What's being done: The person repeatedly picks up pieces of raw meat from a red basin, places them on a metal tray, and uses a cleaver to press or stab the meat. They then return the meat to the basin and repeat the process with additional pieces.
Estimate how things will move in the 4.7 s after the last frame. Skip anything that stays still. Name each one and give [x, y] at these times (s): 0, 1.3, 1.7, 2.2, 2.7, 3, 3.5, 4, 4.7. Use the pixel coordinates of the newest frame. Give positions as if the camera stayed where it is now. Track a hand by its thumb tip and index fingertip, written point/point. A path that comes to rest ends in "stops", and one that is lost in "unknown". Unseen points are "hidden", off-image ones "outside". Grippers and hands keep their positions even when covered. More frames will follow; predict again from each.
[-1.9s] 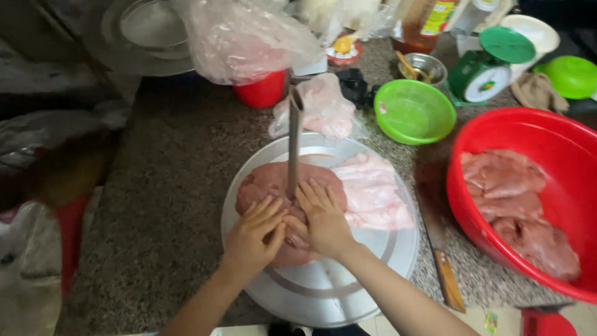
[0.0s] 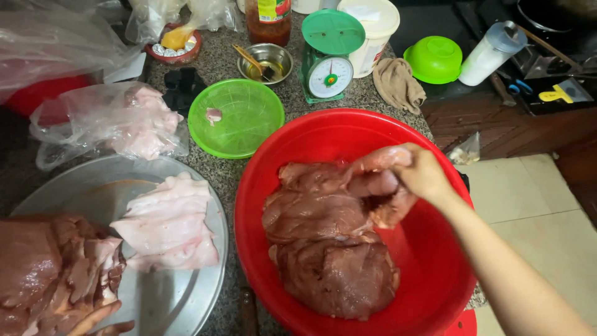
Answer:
narrow raw meat strip: [382, 182] [323, 261] [323, 261] [323, 261] [323, 261] hidden hidden hidden hidden
small raw meat slice: hidden [320, 159] [330, 198] [383, 218] [381, 213] stops
long raw meat slice: [312, 213] [312, 213] [312, 213] [312, 213] [300, 207] [314, 193] [363, 163] [377, 202] [363, 197]
right hand: [390, 167]/[391, 152] [322, 127]/[332, 143] [347, 157]/[342, 161] [378, 200]/[389, 200] [328, 204]/[315, 201] [340, 179]/[326, 172] [375, 133]/[368, 128] [390, 200]/[406, 201] [377, 240]/[391, 214]

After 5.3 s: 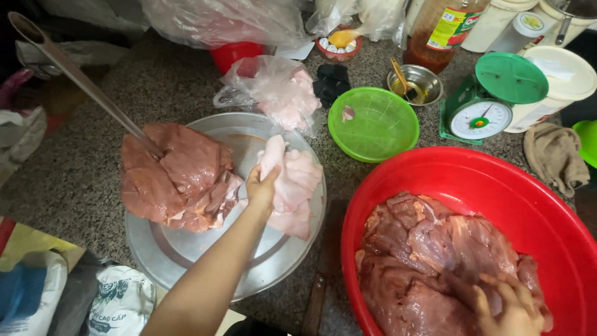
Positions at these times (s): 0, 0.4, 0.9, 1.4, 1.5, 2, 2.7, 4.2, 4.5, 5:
pale pork fat sheet: [287, 177] [278, 177] [274, 186] [307, 187] [314, 180] [351, 143] [365, 136] [369, 131] stops
pale pork fat sheet: hidden hidden hidden [250, 182] [250, 182] [250, 182] [250, 182] [236, 203] [179, 210] outside
left hand: [277, 166]/[269, 165] [281, 161]/[273, 146] [256, 167]/[259, 151] [270, 188]/[284, 194] [273, 193]/[274, 194] [268, 200]/[269, 195] [254, 235]/[258, 222] [224, 187]/[228, 199] [147, 206]/[150, 198] outside
right hand: [475, 290]/[484, 276] [394, 237]/[390, 227] [301, 172]/[297, 183] [302, 151]/[307, 158] [307, 143]/[311, 150] [343, 97]/[344, 103] [348, 138]/[358, 128] [269, 191]/[265, 182] [217, 195]/[210, 184] outside/[3, 26]

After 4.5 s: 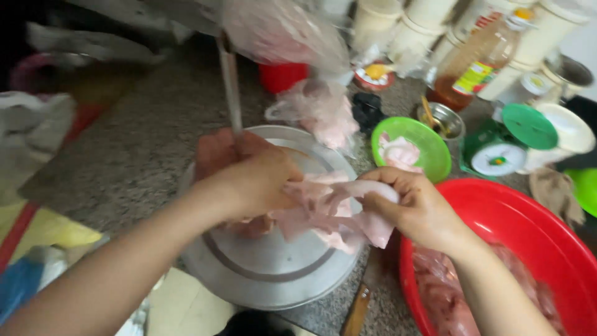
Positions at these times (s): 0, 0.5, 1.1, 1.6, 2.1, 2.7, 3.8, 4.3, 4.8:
purplish raw meat slice: [466, 262] [466, 262] [466, 262] [466, 262] [466, 262] [466, 262] [466, 262] [466, 262] [483, 258]
pale pork fat sheet: [334, 207] [211, 93] [231, 74] [241, 172] [237, 165] [241, 170] [251, 177] stops
left hand: [296, 202]/[289, 195] [158, 47]/[181, 40] [224, 29]/[234, 48] [234, 130]/[236, 138] [198, 104]/[202, 104] [220, 163]/[231, 145] unknown
right hand: [362, 198]/[353, 188] [270, 53]/[264, 40] [275, 66]/[268, 76] [278, 150]/[282, 149] [291, 146]/[297, 140] [262, 159]/[278, 162] [427, 257]/[434, 246] [471, 287]/[489, 274] [493, 259]/[487, 253]

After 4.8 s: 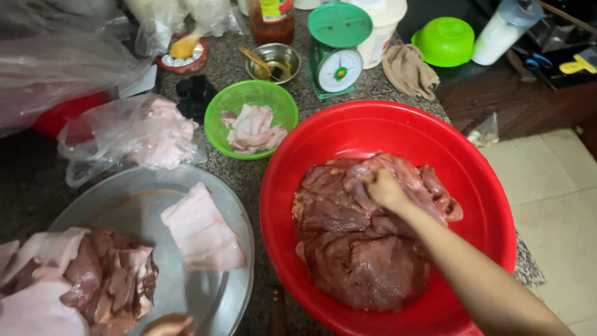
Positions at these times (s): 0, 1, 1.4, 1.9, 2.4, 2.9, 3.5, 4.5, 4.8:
purplish raw meat slice: [359, 182] [316, 191] [228, 174] outside outside outside outside [41, 293] outside
left hand: [203, 311]/[203, 311] [328, 173]/[327, 170] [186, 150]/[203, 165] outside unknown
right hand: [365, 179]/[360, 175] [334, 198]/[340, 175] [254, 162]/[244, 149] outside outside outside outside [42, 255]/[75, 227] [30, 302]/[62, 297]

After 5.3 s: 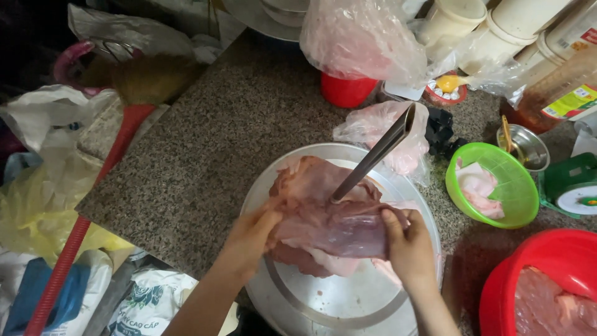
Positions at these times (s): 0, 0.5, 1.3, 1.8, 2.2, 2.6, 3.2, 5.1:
metal skewer spit: [375, 155] [375, 155] [375, 135] [392, 134] [399, 146] [421, 181] [399, 198] [399, 198]
stack of raw meat slices: [312, 252] [312, 252] [327, 224] [314, 207] [325, 218] [331, 237] stops
purplish raw meat slice: [328, 210] [326, 213] [331, 207] [320, 190] [331, 200] [338, 225] [343, 219] [343, 219]
broad red meat slice: hidden hidden hidden hidden hidden hidden [553, 262] outside
left hand: [278, 217]/[283, 224] [286, 227]/[271, 201] [278, 220]/[278, 206] [317, 288]/[322, 297] [284, 222]/[285, 230] [290, 241]/[310, 257] [350, 250]/[353, 194] outside/[369, 323]
right hand: [384, 213]/[389, 222] [376, 203]/[382, 180] [363, 130]/[367, 164] [383, 138]/[380, 158] [396, 159]/[372, 170] [410, 196]/[377, 194] [355, 249]/[367, 193] [568, 306]/[581, 318]

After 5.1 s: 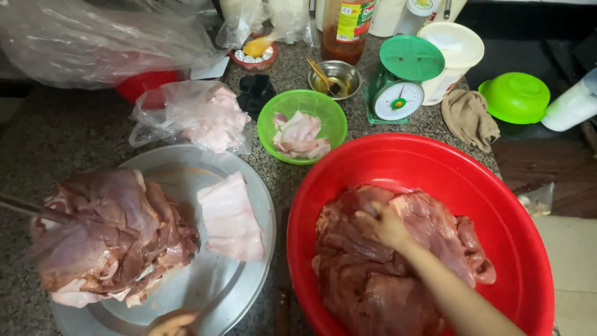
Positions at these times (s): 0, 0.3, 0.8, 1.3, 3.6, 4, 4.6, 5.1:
wooden-handled cleaver: [283, 291] [283, 291] [283, 291] hidden [161, 277] [1, 220] [140, 211] [256, 230]
broad red meat slice: [359, 217] [354, 229] outside outside outside outside outside outside
left hand: [185, 334]/[191, 314] [215, 306]/[228, 297] [81, 272]/[108, 204] outside outside outside outside outside
right hand: [357, 213]/[370, 220] [354, 201]/[350, 182] [19, 214]/[34, 193] outside outside/[109, 314] outside [64, 310]/[88, 263] [234, 262]/[245, 251]

